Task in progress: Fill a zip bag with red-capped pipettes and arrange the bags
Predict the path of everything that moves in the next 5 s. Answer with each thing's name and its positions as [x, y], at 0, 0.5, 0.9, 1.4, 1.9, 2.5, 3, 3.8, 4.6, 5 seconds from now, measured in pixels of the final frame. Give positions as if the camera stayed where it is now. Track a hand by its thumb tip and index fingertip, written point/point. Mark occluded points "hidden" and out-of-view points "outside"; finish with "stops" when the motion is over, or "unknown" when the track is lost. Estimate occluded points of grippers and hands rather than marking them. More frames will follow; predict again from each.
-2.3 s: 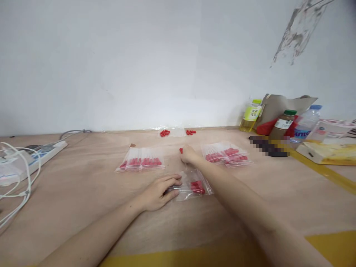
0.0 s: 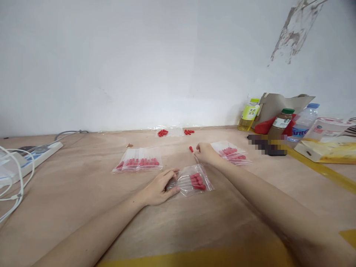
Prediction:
red-capped pipette: [194, 154] [194, 150] [218, 158] [201, 169] hidden hidden hidden hidden hidden hidden
clear zip bag of pipettes: [191, 180] [191, 182] [191, 182] [191, 181] [192, 182] [191, 177] [186, 169] [182, 157] stops
left hand: [179, 189]/[178, 184] [180, 192]/[185, 177] [180, 191]/[186, 177] [180, 191]/[185, 174] [180, 190]/[187, 174] [174, 170]/[180, 166] [187, 186]/[191, 172] [175, 167]/[179, 166] [175, 167]/[175, 168] [175, 167]/[178, 165]
right hand: [196, 153]/[196, 152] [196, 143]/[197, 135] [219, 152]/[224, 145] [206, 167]/[209, 166] [200, 169]/[203, 171] [211, 184]/[206, 176] [204, 176]/[199, 175] [195, 164]/[194, 167] [188, 165]/[186, 165] [180, 165]/[181, 166]

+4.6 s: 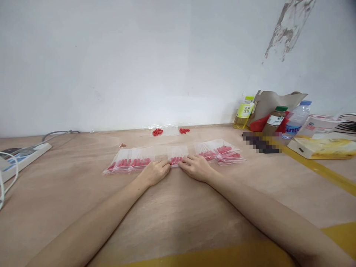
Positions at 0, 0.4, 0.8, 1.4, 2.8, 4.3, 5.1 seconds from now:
clear zip bag of pipettes: [177, 156] [177, 155] [177, 156] [174, 156] [175, 154] [186, 149] [189, 149]
clear zip bag of pipettes: [143, 158] [143, 158] [143, 158] [143, 158] [143, 158] [165, 158] [168, 158]
left hand: [170, 166]/[170, 168] [170, 166]/[173, 165] [171, 166]/[171, 168] [170, 165]/[171, 166] [167, 162]/[169, 162] [163, 156]/[163, 157] [172, 166]/[171, 157]
right hand: [184, 165]/[182, 165] [175, 165]/[176, 165] [174, 166]/[176, 167] [185, 161]/[185, 162] [188, 159]/[187, 160] [183, 162]/[179, 162] [182, 161]/[182, 164]

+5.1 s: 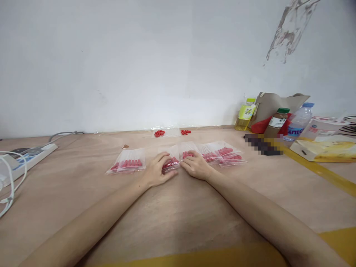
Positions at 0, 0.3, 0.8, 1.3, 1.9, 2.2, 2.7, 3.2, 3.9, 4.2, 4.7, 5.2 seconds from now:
clear zip bag of pipettes: [170, 159] [171, 156] [171, 155] [171, 156] [171, 155] [171, 155] [181, 152] stops
clear zip bag of pipettes: [132, 159] [132, 159] [132, 159] [132, 159] [132, 159] [132, 159] [132, 158] [138, 158] [162, 162] [161, 157] [174, 157] [173, 158]
left hand: [174, 167]/[173, 158] [167, 167]/[169, 167] [174, 166]/[176, 165] [172, 167]/[172, 167] [162, 164]/[162, 163] [159, 164]/[159, 164] [153, 157]/[149, 151] [148, 159]/[143, 155] [162, 165]/[162, 162] [161, 160]/[163, 159] [171, 168]/[176, 162] [166, 167]/[165, 171]
right hand: [184, 162]/[184, 165] [186, 160]/[186, 163] [179, 163]/[181, 164] [179, 164]/[180, 167] [183, 161]/[181, 164] [185, 158]/[184, 162] [194, 154]/[193, 157] [187, 160]/[187, 156] [178, 166]/[173, 167] [176, 166]/[170, 165] [187, 163]/[187, 165] [186, 163]/[185, 166]

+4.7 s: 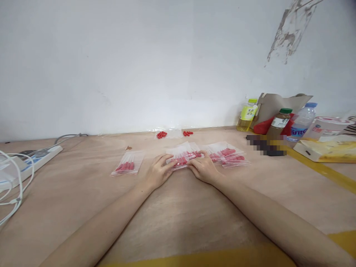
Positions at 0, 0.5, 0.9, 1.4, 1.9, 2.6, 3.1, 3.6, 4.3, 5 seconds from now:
clear zip bag of pipettes: [183, 151] [183, 151] hidden hidden hidden [180, 157] [167, 158] [165, 156] [162, 153] [162, 153]
clear zip bag of pipettes: [177, 159] [176, 159] [174, 158] [172, 158] [172, 156] [169, 154] [155, 157] [147, 158] stops
clear zip bag of pipettes: [127, 163] [127, 163] [127, 163] [127, 163] [127, 163] [125, 164] [124, 165] [161, 158] [180, 158] [180, 158]
left hand: [174, 169]/[178, 163] [169, 169]/[168, 172] [176, 170]/[178, 169] [171, 171]/[175, 169] [161, 165]/[164, 164] unknown
right hand: [190, 165]/[189, 166] [188, 164]/[187, 167] [181, 168]/[182, 169] [180, 167]/[180, 169] [185, 161]/[183, 164] [183, 165]/[181, 155] [177, 165]/[169, 160] [176, 166]/[174, 154] [195, 161]/[191, 163] [196, 163]/[195, 167]

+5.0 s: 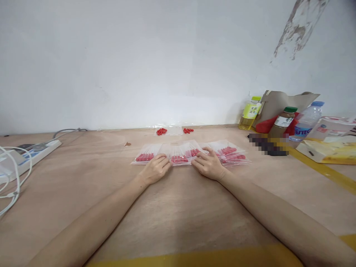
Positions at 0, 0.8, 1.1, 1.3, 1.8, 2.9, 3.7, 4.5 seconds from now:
clear zip bag of pipettes: [193, 149] [193, 149] [193, 149] [193, 149] [193, 149] [158, 159] [158, 154] [158, 154]
clear zip bag of pipettes: [161, 151] [161, 151] [161, 151] [161, 151] [161, 151] [118, 169] stops
clear zip bag of pipettes: [180, 156] [178, 155] [178, 156] [178, 156] [180, 157] [142, 171] [139, 168] [139, 168]
clear zip bag of pipettes: [211, 151] [211, 151] [211, 151] [211, 151] [211, 152] [182, 158] [187, 155] [185, 156]
left hand: [170, 165]/[171, 167] [170, 164]/[170, 168] [170, 165]/[170, 170] [170, 165]/[169, 171] [177, 174]/[176, 160] [158, 165]/[159, 156] [176, 168]/[180, 165] [175, 164]/[179, 166]
right hand: [196, 160]/[195, 165] [177, 163]/[178, 166] [182, 163]/[181, 165] [191, 161]/[189, 164] [200, 166]/[201, 160] [183, 166]/[175, 166] [198, 162]/[195, 162] [199, 159]/[196, 163]

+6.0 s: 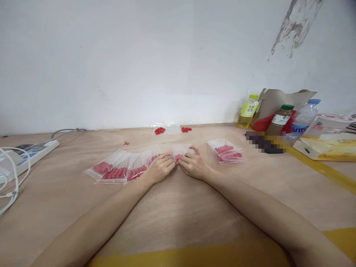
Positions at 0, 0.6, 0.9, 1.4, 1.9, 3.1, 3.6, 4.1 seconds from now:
clear zip bag of pipettes: [181, 154] [181, 153] [181, 153] [181, 154] [180, 153] [181, 156] [181, 153] [157, 151]
clear zip bag of pipettes: [222, 148] [222, 148] [222, 148] [222, 148] [222, 148] [222, 148] [220, 147] [209, 149]
left hand: [174, 162]/[173, 167] [170, 161]/[171, 164] [175, 162]/[176, 159] [182, 163]/[182, 165] [176, 162]/[176, 162] [175, 175]/[175, 157] [174, 159]/[175, 159] [146, 159]/[152, 155]
right hand: [180, 160]/[182, 164] [193, 159]/[193, 161] [194, 158]/[193, 161] [188, 161]/[187, 163] [193, 159]/[190, 161] [193, 163]/[195, 157] [216, 147]/[225, 141] [211, 145]/[210, 139]

